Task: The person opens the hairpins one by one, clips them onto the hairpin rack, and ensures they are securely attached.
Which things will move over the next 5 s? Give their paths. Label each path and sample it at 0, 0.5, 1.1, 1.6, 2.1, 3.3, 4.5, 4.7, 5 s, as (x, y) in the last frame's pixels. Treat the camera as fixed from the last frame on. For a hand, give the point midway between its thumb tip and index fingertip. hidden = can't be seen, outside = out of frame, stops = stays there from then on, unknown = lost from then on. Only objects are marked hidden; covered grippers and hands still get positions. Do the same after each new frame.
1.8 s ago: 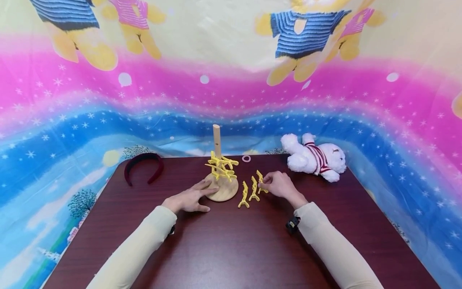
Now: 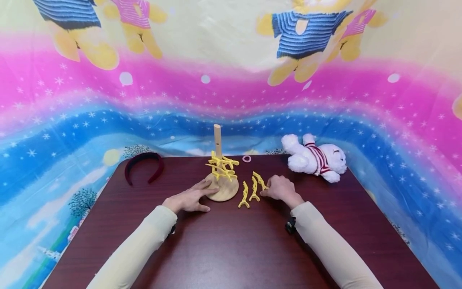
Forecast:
yellow hair clip: (260, 180) (262, 178) (260, 170) (255, 164) (247, 158) (226, 155) (220, 154) stops
right hand: (268, 194) (270, 188) (268, 177) (263, 170) (257, 166) (235, 160) (229, 158) stops

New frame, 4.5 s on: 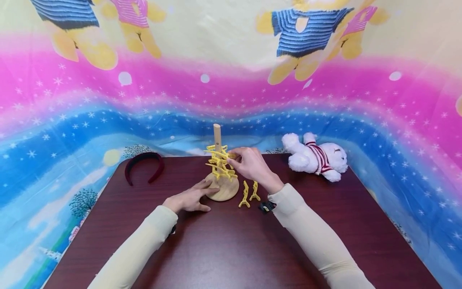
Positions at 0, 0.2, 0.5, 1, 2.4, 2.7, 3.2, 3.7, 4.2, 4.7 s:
right hand: (229, 158) (229, 158) (230, 158) (232, 158) (257, 190) (257, 195) (259, 199) (259, 198) (262, 199) (264, 198)

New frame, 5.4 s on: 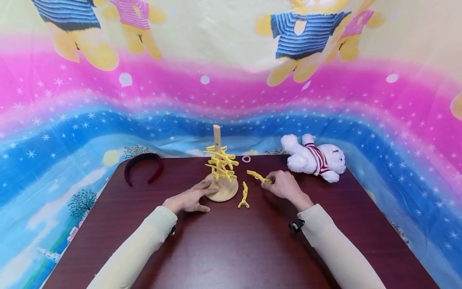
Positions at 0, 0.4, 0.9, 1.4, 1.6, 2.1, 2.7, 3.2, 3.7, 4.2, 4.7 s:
yellow hair clip: (258, 177) (257, 167) (253, 157) (244, 150) (240, 149) (230, 148) (224, 148) (220, 147) stops
right hand: (267, 184) (267, 175) (264, 166) (256, 159) (251, 157) (241, 156) (233, 152) stops

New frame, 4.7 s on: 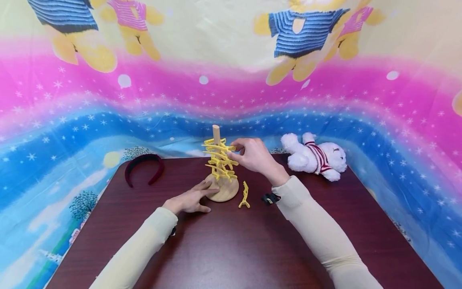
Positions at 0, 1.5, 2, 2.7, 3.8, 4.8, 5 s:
yellow hair clip: (245, 195) (245, 195) (245, 194) (245, 192) (249, 186) (253, 162) (252, 156)
right hand: (231, 151) (250, 193) (250, 204) (251, 204) (258, 195) (264, 169) (263, 163)

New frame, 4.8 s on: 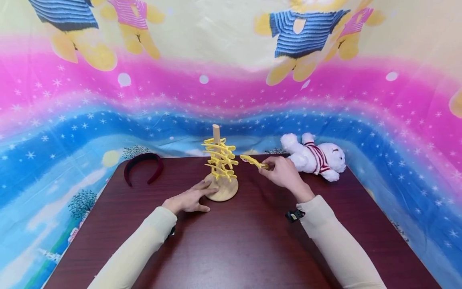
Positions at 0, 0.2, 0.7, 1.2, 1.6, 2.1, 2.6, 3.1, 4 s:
yellow hair clip: (253, 162) (252, 156) (249, 145) (241, 141) (231, 141) (225, 140) (220, 139) stops
right hand: (263, 168) (263, 162) (261, 153) (254, 149) (244, 149) (235, 145) (231, 143) stops

